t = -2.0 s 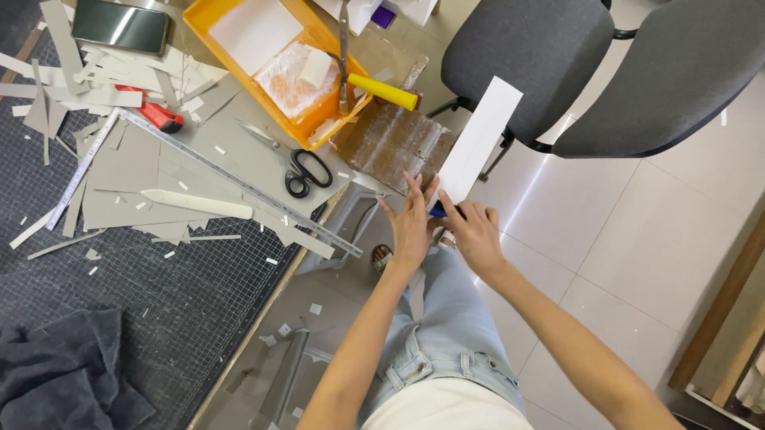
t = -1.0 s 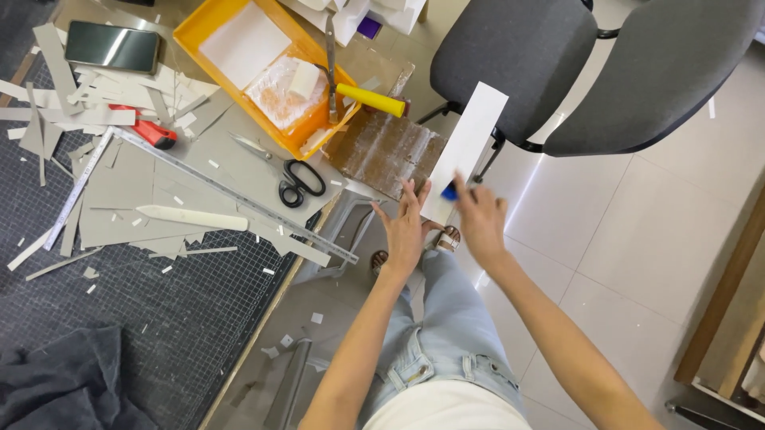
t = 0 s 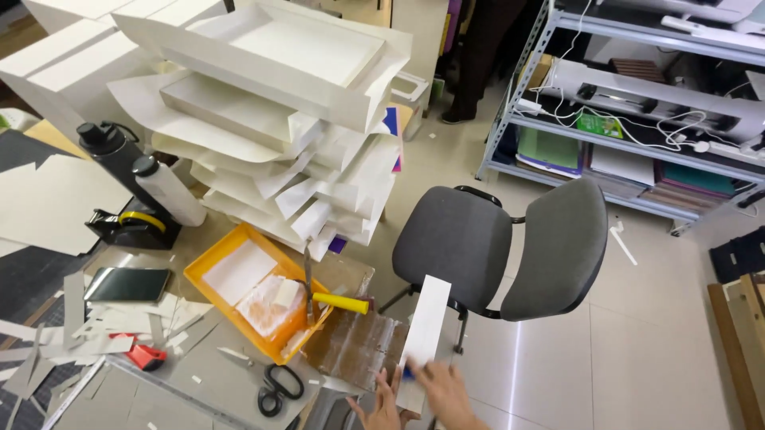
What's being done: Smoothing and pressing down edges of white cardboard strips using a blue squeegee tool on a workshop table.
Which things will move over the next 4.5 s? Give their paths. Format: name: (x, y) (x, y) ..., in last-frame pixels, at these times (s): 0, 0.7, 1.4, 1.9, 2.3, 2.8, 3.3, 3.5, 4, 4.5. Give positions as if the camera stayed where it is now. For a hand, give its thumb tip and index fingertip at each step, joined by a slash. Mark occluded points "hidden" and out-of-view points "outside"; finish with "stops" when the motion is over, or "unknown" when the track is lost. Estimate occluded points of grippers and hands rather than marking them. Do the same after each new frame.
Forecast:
white cardboard box: (424, 344) (424, 342) (425, 334) (420, 342) (411, 389) (406, 404) (404, 406) (405, 401) (402, 407) (402, 407)
blue squeegee: (410, 371) (419, 358) (409, 391) (426, 362) (413, 411) (431, 409) (425, 328) (405, 409) (413, 386) (419, 368)
left hand: (416, 416)/(385, 371) (421, 415)/(385, 366) (416, 411)/(380, 368) (392, 414)/(405, 384) (449, 341)/(443, 319) (433, 347)/(439, 334) (414, 330)/(429, 328) (416, 330)/(432, 332) stops
right hand: (434, 379)/(407, 357) (438, 370)/(417, 342) (428, 406)/(406, 375) (423, 335)/(423, 352) (412, 379)/(421, 380) (428, 409)/(439, 388) (442, 335)/(432, 324) (417, 416)/(405, 403) (424, 396)/(416, 382) (429, 374)/(421, 363)

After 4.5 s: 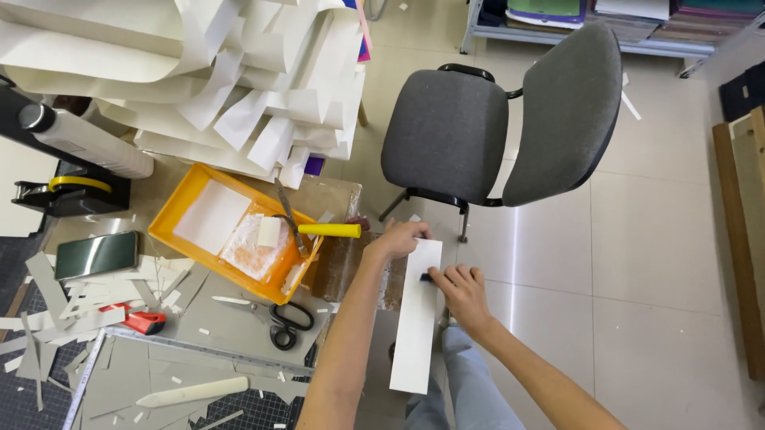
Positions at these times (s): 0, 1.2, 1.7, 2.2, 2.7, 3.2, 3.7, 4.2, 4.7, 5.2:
white cardboard box: (416, 315) (426, 319) (432, 307) (433, 313) (433, 310) (433, 272) (435, 268) (432, 260) (449, 262) (440, 254)
blue squeegee: (427, 277) (426, 235) (418, 259) (420, 242) (414, 287) (418, 240) (416, 297) (410, 344) (477, 292) (456, 305)
left hand: (415, 242)/(431, 243) (426, 246)/(419, 218) (423, 269)/(405, 247) (426, 251)/(409, 229) (420, 297)/(399, 271) (424, 250)/(405, 228) (421, 307)/(404, 284) (424, 346)/(389, 324) (495, 277)/(472, 244) (448, 273)/(449, 241)
right hand: (438, 281)/(429, 272) (431, 295)/(438, 269) (435, 288)/(443, 266) (434, 263)/(444, 238) (433, 343)/(440, 296) (429, 353)/(436, 286) (431, 350)/(435, 285) (430, 337)/(437, 275) (504, 296)/(485, 292) (449, 311)/(450, 311)

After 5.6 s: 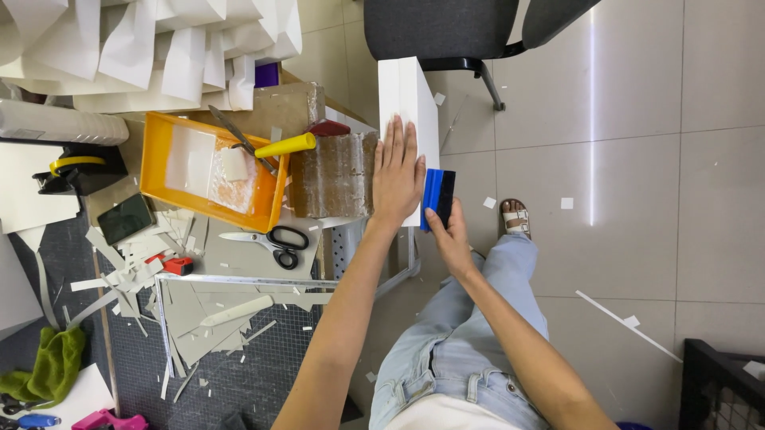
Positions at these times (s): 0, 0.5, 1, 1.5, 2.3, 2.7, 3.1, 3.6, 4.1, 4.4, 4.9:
blue squeegee: (438, 199) (433, 193) (433, 192) (432, 128) (434, 157) (431, 155) (430, 136) (428, 95) (424, 84) (429, 96) (428, 75)
left hand: (423, 158)/(413, 123) (420, 156)/(411, 123) (405, 156)/(401, 128) (403, 156)/(401, 127) (402, 154)/(400, 125) (401, 155)/(400, 126) (402, 155)/(400, 126) (421, 157)/(401, 119) (414, 157)/(401, 115) stops
right hand: (429, 207)/(432, 205) (426, 200)/(434, 193) (426, 199)/(432, 191) (420, 135)/(425, 129) (423, 162)/(428, 154) (423, 162)/(430, 150) (422, 143)/(430, 134) (419, 104)/(426, 92) (415, 91)/(420, 86) (419, 106)/(427, 100) (420, 86)/(427, 79)

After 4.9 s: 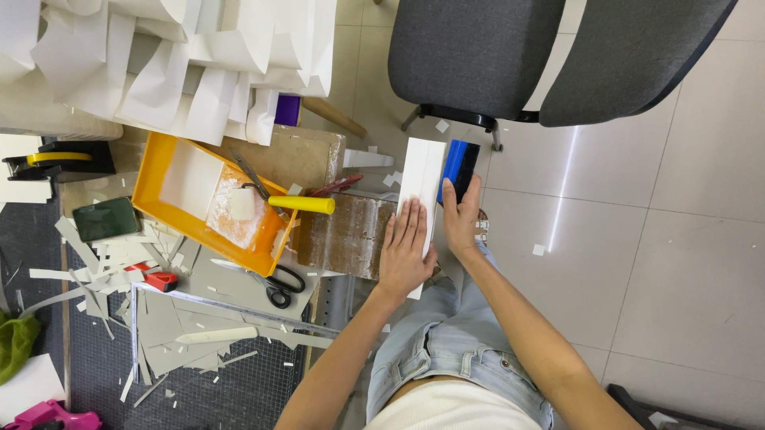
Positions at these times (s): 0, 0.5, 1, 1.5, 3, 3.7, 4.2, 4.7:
blue squeegee: (458, 171) (463, 144) (465, 123) (466, 110) (451, 143) (434, 299) (434, 293) (431, 196)
left hand: (430, 241)/(426, 206) (429, 240)/(427, 206) (429, 239)/(426, 206) (430, 241)/(427, 206) (432, 245)/(429, 212) (426, 237)/(427, 219) (424, 240)/(428, 226) (424, 306)/(407, 262)
right hand: (448, 180)/(456, 172) (452, 152)/(458, 144) (456, 134)/(462, 128) (458, 119)/(465, 108) (459, 142)/(451, 129) (422, 307)/(442, 302) (426, 299)/(438, 295) (433, 201)/(429, 178)

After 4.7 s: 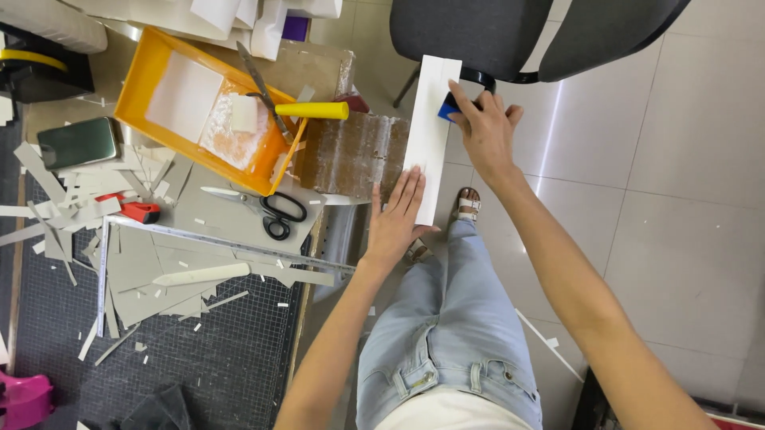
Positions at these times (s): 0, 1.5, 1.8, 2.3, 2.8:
blue squeegee: (452, 107) (471, 39) (435, 176) (440, 186) (428, 179)
left hand: (438, 229)/(425, 176) (436, 229)/(424, 175) (434, 230)/(423, 174) (432, 227)/(423, 175) (439, 210)/(392, 197)
right hand: (453, 114)/(451, 86) (470, 45)/(475, 11) (444, 186)/(433, 163) (444, 194)/(441, 172) (436, 189)/(426, 169)

